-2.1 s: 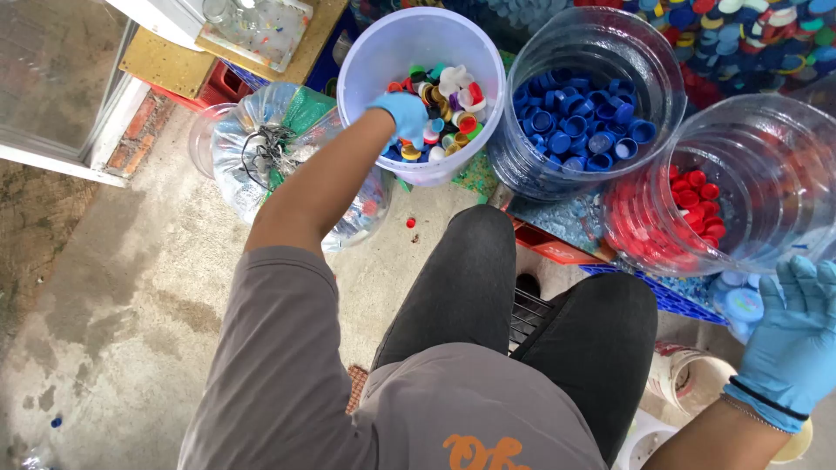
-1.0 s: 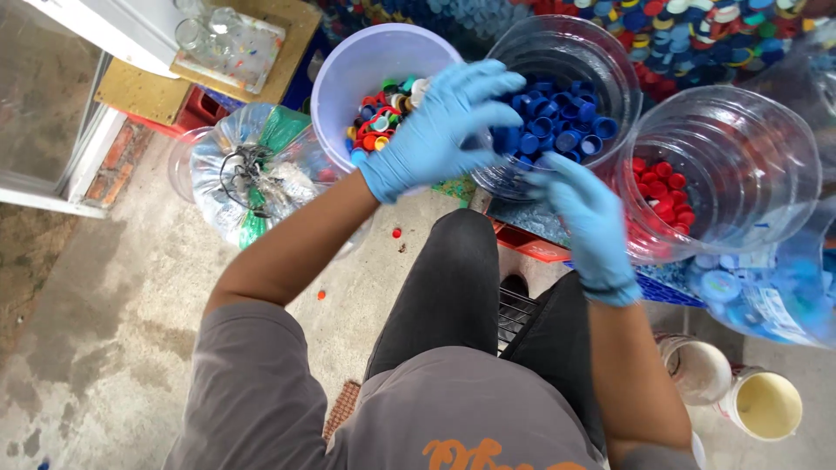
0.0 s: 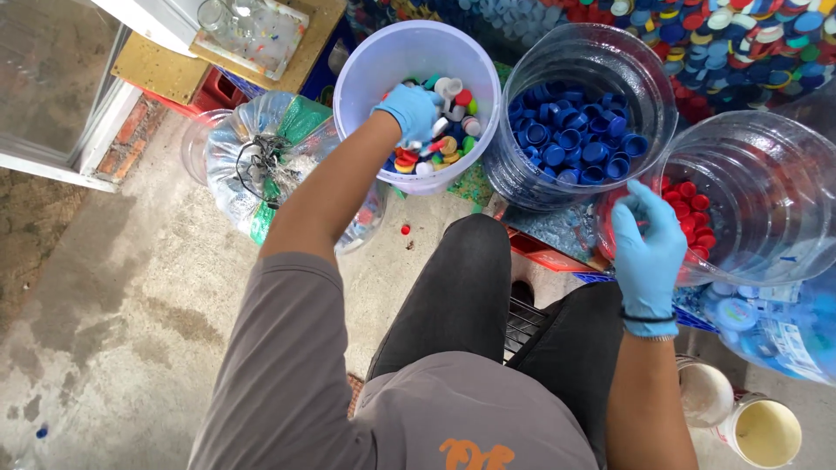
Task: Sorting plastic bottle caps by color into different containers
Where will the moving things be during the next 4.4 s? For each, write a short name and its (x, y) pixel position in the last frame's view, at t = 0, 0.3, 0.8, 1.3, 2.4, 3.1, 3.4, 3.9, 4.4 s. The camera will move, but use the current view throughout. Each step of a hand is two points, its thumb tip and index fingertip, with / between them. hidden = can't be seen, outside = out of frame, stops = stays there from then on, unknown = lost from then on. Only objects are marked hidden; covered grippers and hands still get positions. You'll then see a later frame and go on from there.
dark blue bottle cap: hidden hidden hidden hidden hidden (523, 146) (539, 154) hidden hidden
left hand: (432, 127)/(437, 114) (416, 109)/(408, 100) (456, 136)/(465, 114) (450, 149)/(453, 123) (444, 115)/(452, 114) (531, 167)/(555, 87) (536, 141)/(558, 89) (419, 144)/(416, 137) (448, 108)/(467, 104)
right hand: (622, 207)/(630, 183) (621, 227)/(627, 206) (614, 232)/(624, 209) (599, 235)/(607, 209) (593, 238)/(598, 214) (516, 192)/(544, 144) (512, 165)/(537, 131) (580, 160)/(606, 130) (503, 168)/(519, 133)

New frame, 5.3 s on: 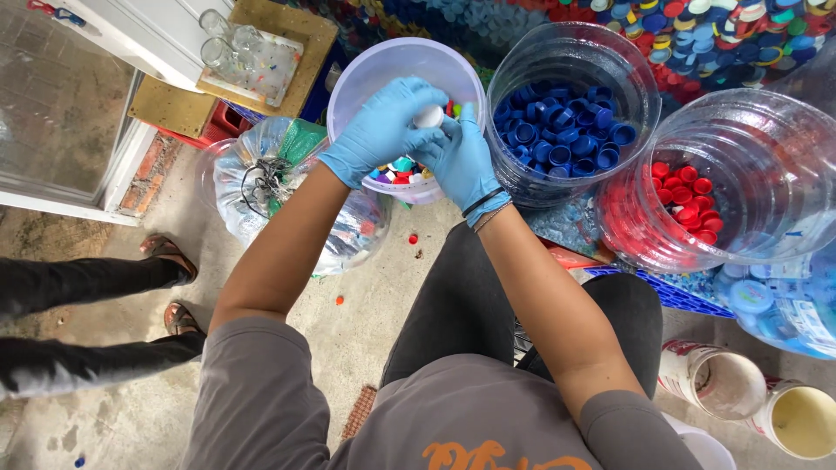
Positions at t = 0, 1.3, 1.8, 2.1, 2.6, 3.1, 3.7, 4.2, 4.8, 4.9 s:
red bottle cap: hidden hidden hidden hidden hidden (427, 111) (556, 156) (751, 190) hidden hidden
left hand: (432, 129)/(448, 105) (419, 131)/(424, 128) (409, 128)/(407, 123) (438, 125)/(442, 126) (427, 138)/(427, 130) (428, 125)/(428, 119) (501, 148)/(518, 114) (428, 157)/(434, 131) (429, 113)/(437, 118) (446, 107)/(455, 98)
right hand: (466, 102)/(420, 110) (529, 156)/(501, 154) (508, 171)/(499, 154) (523, 175)/(514, 156) (513, 177)/(505, 159) (488, 176)/(486, 158) (541, 164)/(568, 133) (726, 195)/(765, 177) (649, 197)/(664, 175) (585, 192)/(610, 162)

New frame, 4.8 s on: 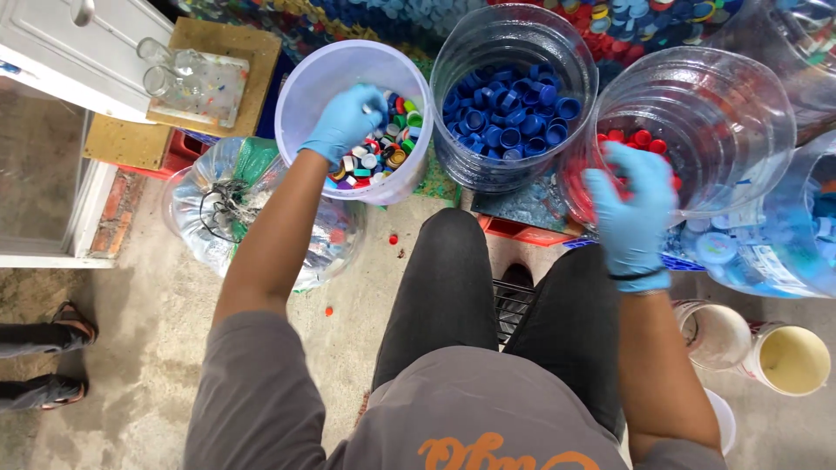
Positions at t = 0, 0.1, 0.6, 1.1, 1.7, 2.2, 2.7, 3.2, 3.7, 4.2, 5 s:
dark blue bottle cap: hidden hidden hidden hidden hidden hidden hidden (403, 136) (430, 127) hidden hidden
left hand: (377, 115)/(385, 119) (389, 107)/(395, 98) (421, 95)/(420, 80) (382, 114)/(391, 98) (387, 116)/(390, 107) (388, 115)/(389, 115) (399, 131)/(397, 129) (400, 136)/(409, 114) (387, 109)/(410, 108) (360, 138)/(370, 127) (386, 154)/(390, 146)
right hand: (595, 170)/(605, 147) (531, 174)/(551, 141) (450, 136)/(462, 98) (533, 117)/(554, 82) (499, 208)/(507, 177) (489, 193)/(495, 165) (488, 202)/(493, 176) (418, 177)/(422, 140) (428, 132)/(425, 109) (539, 88)/(556, 51) (515, 149)/(518, 119)

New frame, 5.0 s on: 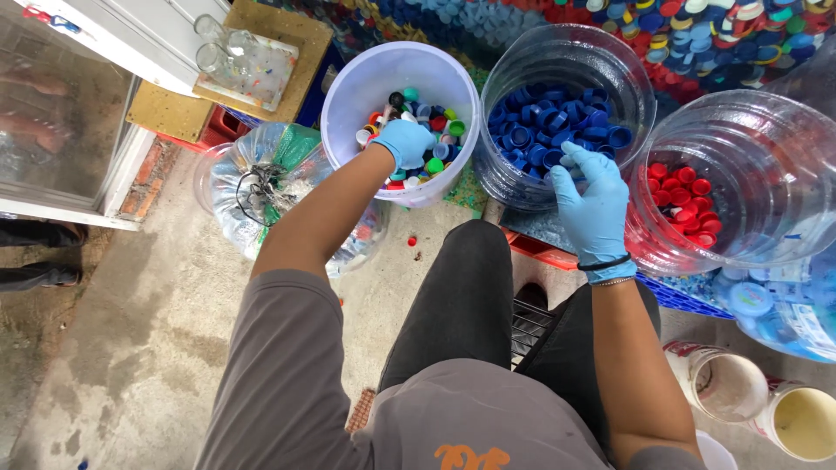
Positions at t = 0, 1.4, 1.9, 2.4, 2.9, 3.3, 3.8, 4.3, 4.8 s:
light blue bottle cap: hidden hidden hidden hidden hidden hidden hidden (544, 179) outside
left hand: (421, 157)/(426, 150) (395, 166)/(397, 147) (428, 122)/(430, 107) (424, 129)/(417, 127) (408, 125)/(410, 120) (417, 120)/(413, 116) (433, 117)/(429, 115) (538, 176)/(550, 158) (448, 120)/(450, 113)
right hand: (557, 172)/(564, 143) (518, 175)/(525, 146) (527, 182)/(532, 155) (536, 187)/(543, 161) (536, 189)/(542, 162) (533, 191)/(538, 165) (533, 190)/(539, 164) (529, 182)/(555, 144) outside

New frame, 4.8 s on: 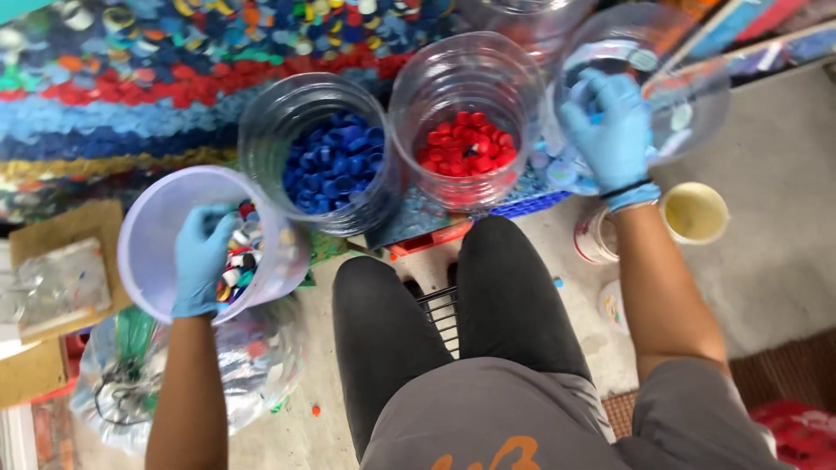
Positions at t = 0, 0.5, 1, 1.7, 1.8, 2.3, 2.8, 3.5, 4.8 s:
pale blue bottle cap: hidden hidden hidden (172, 248) (173, 255) (311, 241) (606, 95) hidden hidden
left hand: (234, 219)/(232, 212) (218, 236)/(225, 228) (241, 242)/(236, 237) (189, 242)/(182, 239) (198, 252)/(185, 245) (326, 261)/(316, 234) (269, 210)/(270, 187) (232, 226)/(236, 219) (268, 251)/(259, 228)
right hand: (570, 102)/(573, 90) (606, 114)/(603, 111) (416, 202)/(402, 185) (314, 250)/(301, 221) (306, 253)/(290, 222) (319, 249)/(297, 220) (599, 100)/(615, 86) (471, 179)/(463, 161) (288, 262)/(274, 224)

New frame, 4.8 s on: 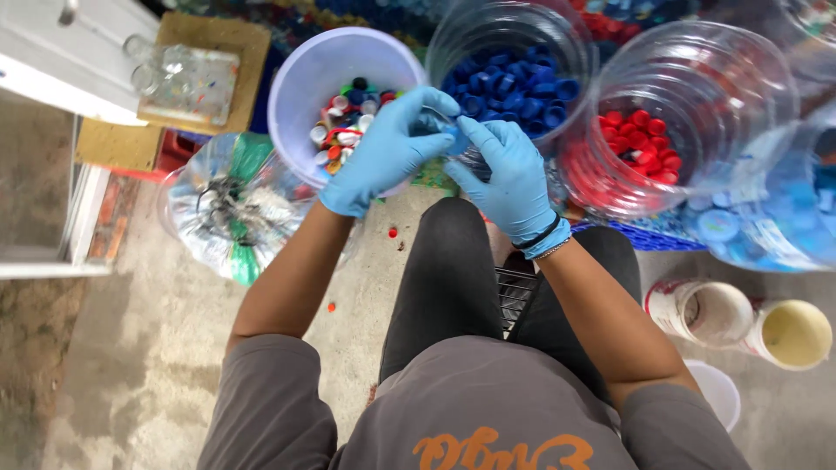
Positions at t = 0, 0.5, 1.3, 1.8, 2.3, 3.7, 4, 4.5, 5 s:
pale blue bottle cap: hidden hidden hidden hidden hidden (374, 100) (425, 86) hidden hidden
left hand: (452, 141)/(459, 114) (414, 62)/(419, 48) (370, 104)/(376, 98) (378, 109)/(379, 104) (378, 119)/(370, 105) (372, 98)/(372, 95) (365, 123)/(363, 114) (363, 140)/(361, 137) (361, 122)/(367, 115)
right hand: (449, 163)/(464, 119) (812, 146)/(817, 148) (800, 225)/(818, 207) (589, 250)/(593, 230) (469, 255)/(464, 235) (368, 111)/(373, 83) (421, 102)/(428, 72) outside (672, 101)/(681, 77)

